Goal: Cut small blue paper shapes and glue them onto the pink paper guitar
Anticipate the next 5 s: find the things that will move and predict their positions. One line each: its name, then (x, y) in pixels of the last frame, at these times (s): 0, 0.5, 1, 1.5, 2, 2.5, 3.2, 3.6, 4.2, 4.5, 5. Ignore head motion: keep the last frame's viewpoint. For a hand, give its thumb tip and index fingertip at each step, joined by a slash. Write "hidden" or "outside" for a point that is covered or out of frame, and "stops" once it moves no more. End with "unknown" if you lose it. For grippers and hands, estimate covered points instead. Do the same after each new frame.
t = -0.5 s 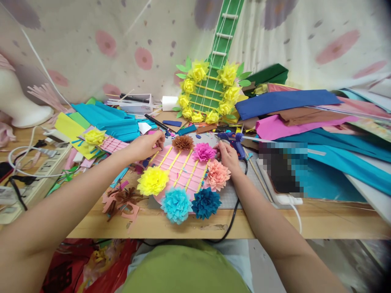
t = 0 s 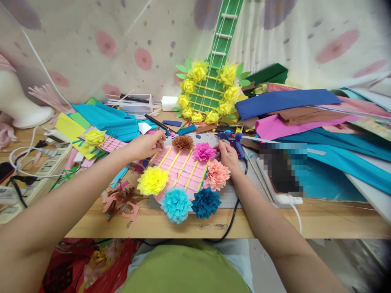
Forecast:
pink paper guitar with flowers: (173, 169) (173, 169) (173, 169) (173, 169) (173, 169) (173, 169) hidden hidden (179, 147) stops
blue hot glue gun: (233, 140) (233, 140) (233, 140) (233, 140) (233, 140) (233, 140) (233, 141) (234, 138) (261, 100) (206, 115) (185, 117)
left hand: (160, 149)/(164, 142) (159, 151)/(164, 140) (158, 149)/(164, 144) (160, 149)/(164, 145) (159, 149)/(164, 145) (146, 137)/(149, 132) unknown
right hand: (219, 142)/(214, 150) (220, 141)/(214, 150) (221, 141)/(214, 150) (220, 141)/(214, 150) (220, 141)/(213, 150) (223, 140)/(219, 147) (231, 148)/(241, 150) (228, 144)/(232, 145) (251, 105)/(252, 112) (200, 122)/(207, 129) (179, 124)/(189, 128)

